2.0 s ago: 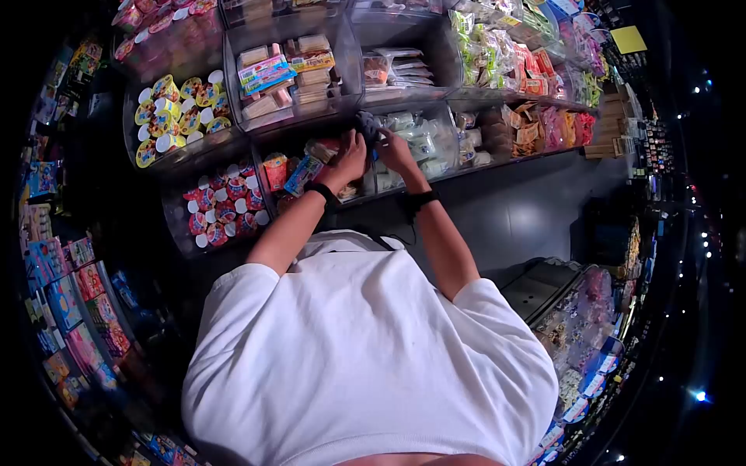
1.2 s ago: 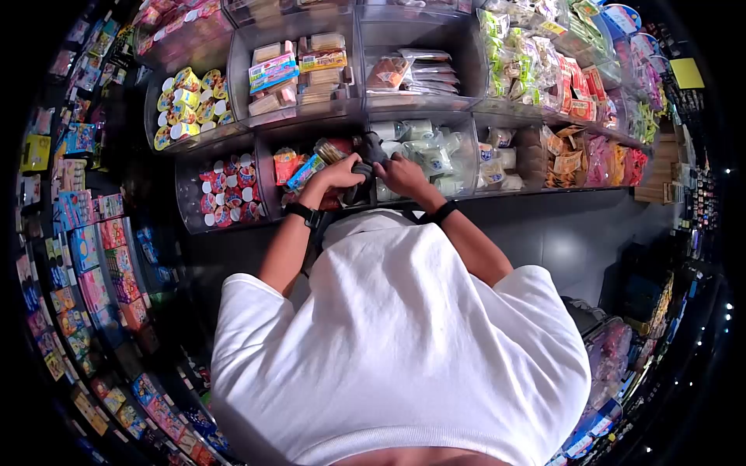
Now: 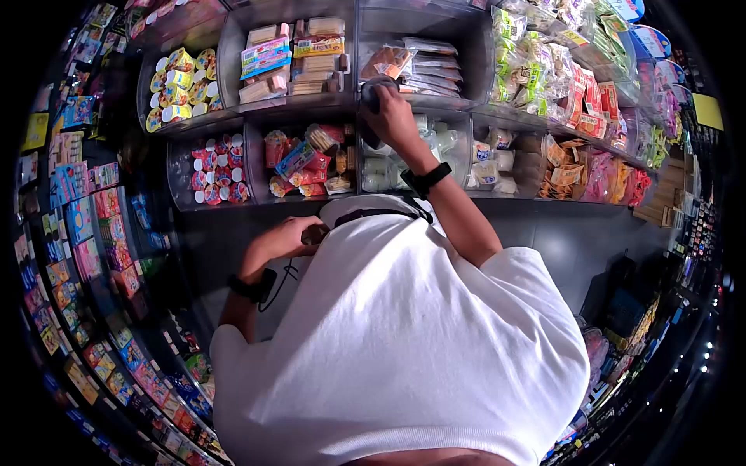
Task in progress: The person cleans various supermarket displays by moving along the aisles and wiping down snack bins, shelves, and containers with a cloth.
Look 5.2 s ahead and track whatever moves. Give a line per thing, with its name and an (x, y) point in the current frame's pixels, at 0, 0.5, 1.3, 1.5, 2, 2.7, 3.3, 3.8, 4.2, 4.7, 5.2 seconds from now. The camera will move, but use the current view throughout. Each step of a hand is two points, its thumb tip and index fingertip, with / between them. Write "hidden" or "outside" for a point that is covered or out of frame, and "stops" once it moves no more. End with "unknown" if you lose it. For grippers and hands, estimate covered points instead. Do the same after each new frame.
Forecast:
gray and blue cleaning cloth: (373, 107) (448, 109) (373, 105) (349, 78) (358, 34) (359, 9) (323, 96) (241, 231) (234, 311) (191, 334) (149, 331)
left hand: (322, 250)/(325, 229) (313, 245)/(315, 230) (311, 230)/(314, 223) (303, 195)/(304, 190) (377, 68)/(344, 35) (370, 37)/(367, 38) (323, 125)/(321, 109) (218, 239)/(222, 218) (209, 315)/(214, 305) (200, 367)/(188, 354) (154, 339)/(149, 338)
right hand: (368, 106)/(378, 91) (446, 104)/(461, 92) (383, 89)/(394, 83) (361, 59)/(371, 51) (351, 28)/(374, 14) (352, 8)/outside (334, 99)/(331, 75) (238, 229)/(235, 204) (240, 300)/(237, 285) (181, 309)/(180, 299) (132, 319)/(143, 308)

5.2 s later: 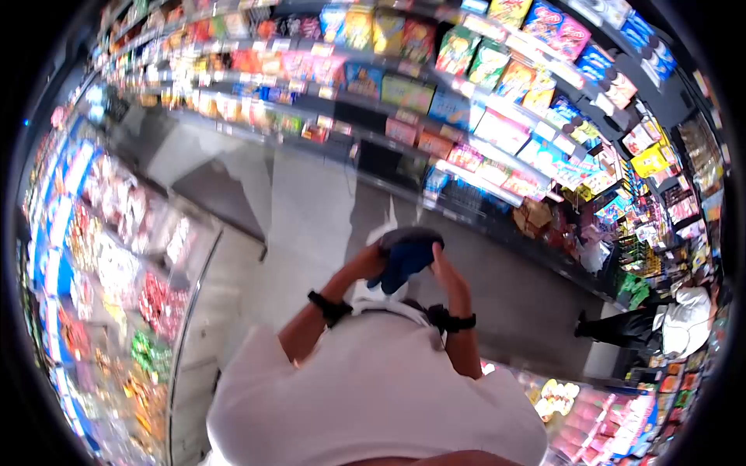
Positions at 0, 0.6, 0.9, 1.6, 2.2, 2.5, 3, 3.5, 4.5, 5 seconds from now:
gray and blue cleaning cloth: (404, 255) (466, 122) (470, 69) (394, 19) outside outside outside outside outside outside
left hand: (391, 258)/(395, 240) (446, 134)/(451, 133) (458, 88)/(464, 73) (391, 32)/(382, 24) outside outside outside (258, 6)/outside (261, 5)/outside (266, 2)/outside
right hand: (439, 250)/(434, 270) (456, 142)/(458, 126) (458, 81)/(464, 68) (394, 26)/(395, 17) outside outside outside outside outside outside

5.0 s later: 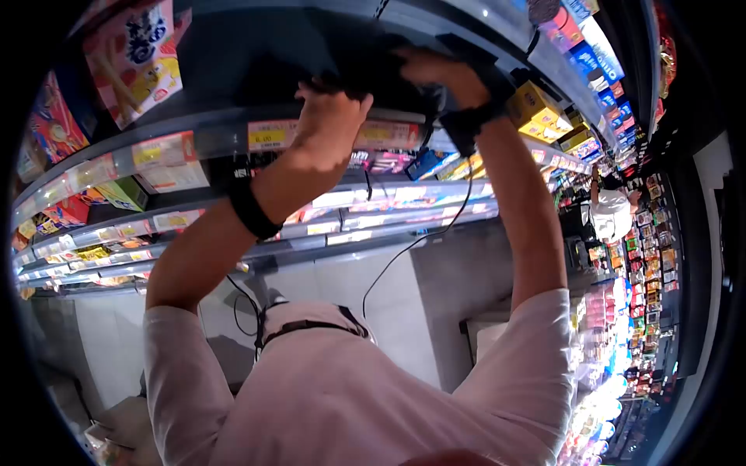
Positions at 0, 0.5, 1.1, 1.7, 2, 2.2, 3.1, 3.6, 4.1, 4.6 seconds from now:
gray and blue cleaning cloth: (414, 70) (515, 108) (470, 385) outside outside hidden hidden outside outside outside
left hand: (331, 122)/(345, 99) (445, 213)/(474, 164) (445, 383)/(464, 360) outside/(355, 465) outside outside unknown
right hand: (406, 69)/(391, 48) (511, 130)/(517, 113) (478, 383)/(450, 385) outside outside outside unknown

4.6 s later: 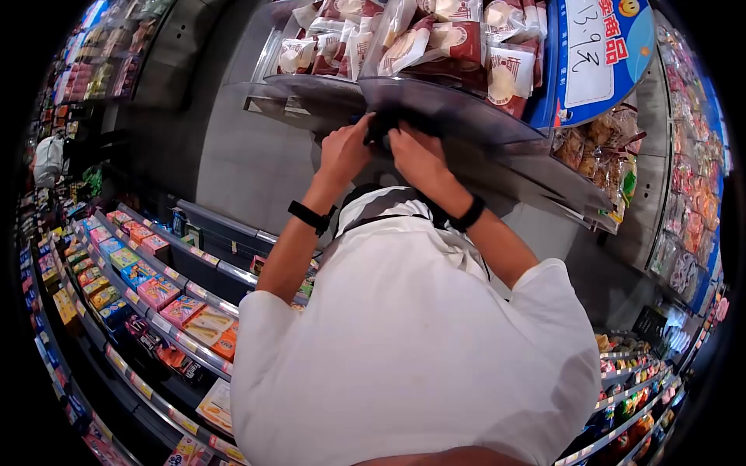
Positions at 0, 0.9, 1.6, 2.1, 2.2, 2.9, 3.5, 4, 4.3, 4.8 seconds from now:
gray and blue cleaning cloth: (394, 126) (469, 159) (342, 123) (334, 110) (328, 111) (297, 109) (340, 117) (300, 107) (287, 109) (294, 112)
left hand: (370, 144)/(370, 116) (432, 177)/(441, 170) (349, 156)/(345, 129) (323, 131)/(321, 113) (318, 132)/(314, 116) (283, 123)/(284, 107) (333, 137)/(336, 128) (288, 124)/(291, 110) (269, 119)/(271, 113) (292, 121)/(291, 118)
right hand: (403, 150)/(399, 138) (468, 184)/(467, 160) (349, 137)/(354, 133) (337, 140)/(334, 118) (330, 134)/(335, 119) (304, 120)/(305, 116) (337, 131)/(339, 135) (298, 121)/(299, 123) (276, 118)/(280, 120) (282, 121)/(290, 120)

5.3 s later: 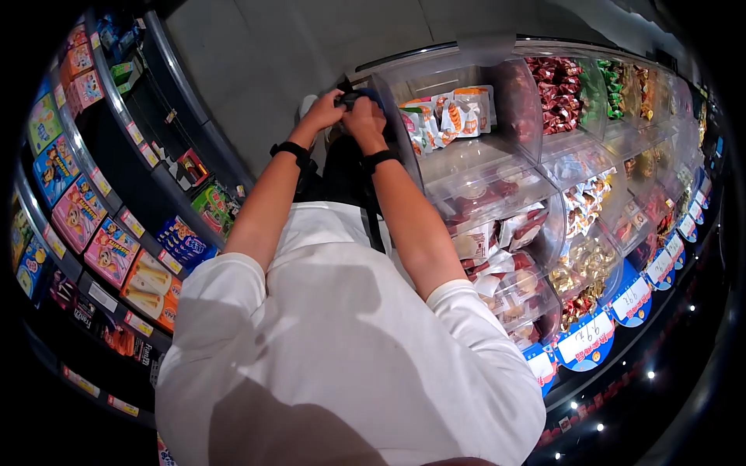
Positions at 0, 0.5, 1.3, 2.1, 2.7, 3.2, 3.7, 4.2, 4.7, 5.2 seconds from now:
gray and blue cleaning cloth: (356, 99) (359, 111) (351, 168) (410, 285) (437, 323) (434, 317) (441, 335) (440, 343) (437, 344) (438, 328)
left hand: (346, 109)/(343, 97) (351, 117)/(342, 108) (352, 162)/(353, 148) (401, 277)/(419, 262) (421, 320)/(426, 312) (414, 307)/(418, 300) (424, 326)/(428, 319) (433, 342)/(441, 336) (432, 344)/(443, 339) (425, 328)/(432, 327)
right hand: (342, 110)/(356, 108) (349, 122)/(365, 121) (341, 185)/(360, 176) (413, 300)/(406, 293) (432, 333)/(442, 330) (426, 334)/(438, 330) (429, 349)/(439, 346) (421, 350)/(434, 352) (425, 345)/(437, 343) (428, 336)/(435, 334)

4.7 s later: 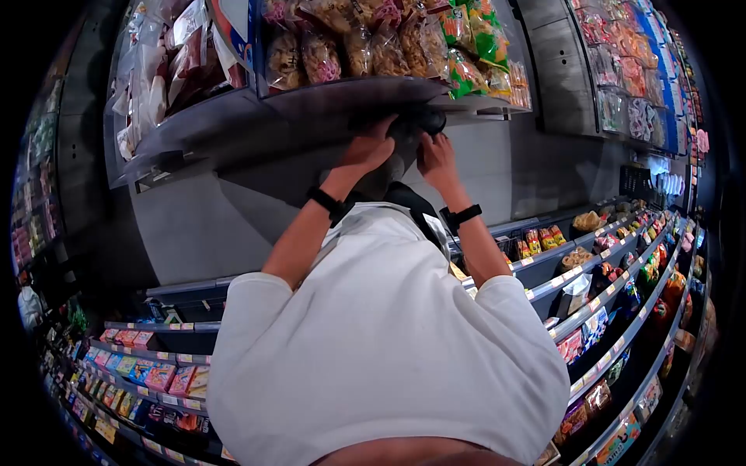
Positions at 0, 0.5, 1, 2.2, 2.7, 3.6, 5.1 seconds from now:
gray and blue cleaning cloth: (410, 128) (430, 118) (501, 125) (476, 122) (497, 125) (537, 102) (538, 107)
left hand: (390, 139)/(391, 116) (415, 143)/(421, 129) (483, 135)/(488, 123) (468, 128)/(465, 114) (481, 130)/(466, 120) (539, 124)/(531, 125) (537, 115)/(540, 103)
right hand: (420, 152)/(413, 128) (455, 142)/(445, 128) (508, 123)/(510, 123) (483, 126)/(488, 132) (516, 135)/(517, 126) (543, 102)/(541, 91) (543, 109)/(537, 95)

